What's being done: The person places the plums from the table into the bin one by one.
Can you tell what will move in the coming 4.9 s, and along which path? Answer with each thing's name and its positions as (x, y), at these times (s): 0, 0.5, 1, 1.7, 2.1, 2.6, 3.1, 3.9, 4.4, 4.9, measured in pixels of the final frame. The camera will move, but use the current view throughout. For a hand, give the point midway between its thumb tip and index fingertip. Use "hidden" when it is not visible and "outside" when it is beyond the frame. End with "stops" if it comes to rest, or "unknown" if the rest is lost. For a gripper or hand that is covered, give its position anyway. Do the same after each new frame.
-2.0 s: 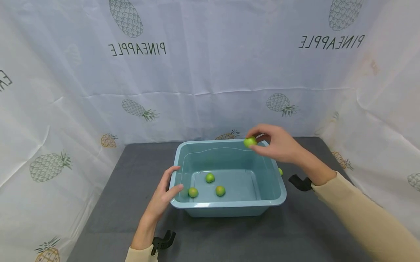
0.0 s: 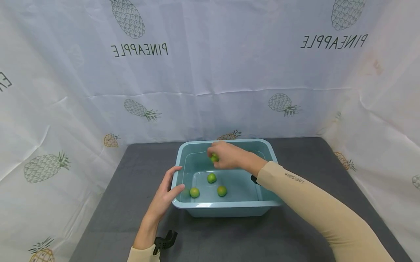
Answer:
small green plum: (215, 158) (215, 165) hidden hidden (255, 178) stops
right hand: (212, 163) (213, 170) (213, 176) (214, 179) (213, 173) (210, 166) (213, 158) (233, 139) (261, 136) (278, 141)

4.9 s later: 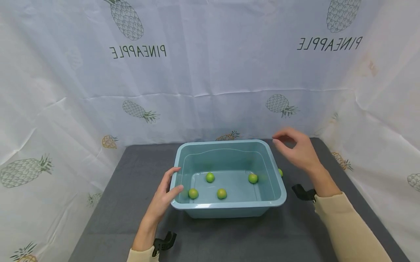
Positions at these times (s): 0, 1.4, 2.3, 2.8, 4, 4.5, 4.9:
small green plum: (280, 173) (280, 173) (280, 172) (280, 171) (281, 157) (281, 152) (280, 149)
right hand: (276, 141) (282, 165) (278, 172) (280, 171) (281, 157) (281, 151) (279, 149)

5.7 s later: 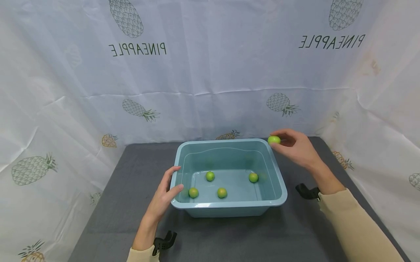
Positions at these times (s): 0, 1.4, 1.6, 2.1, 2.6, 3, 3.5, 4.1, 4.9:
small green plum: (274, 140) (245, 135) (240, 135) (232, 139) (223, 145) (218, 151) (212, 162) (210, 171) (207, 184)
right hand: (273, 141) (242, 136) (237, 138) (228, 144) (220, 150) (216, 154) (209, 165) (208, 179) (206, 181)

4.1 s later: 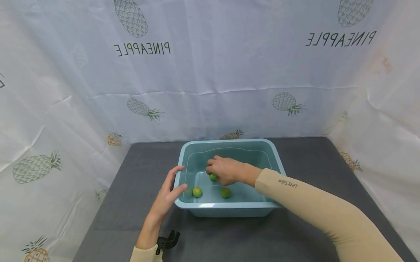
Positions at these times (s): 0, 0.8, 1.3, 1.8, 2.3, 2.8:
small green plum: (214, 172) (211, 185) stops
right hand: (212, 179) (210, 181) (209, 166) (217, 153) (243, 147) (274, 147)

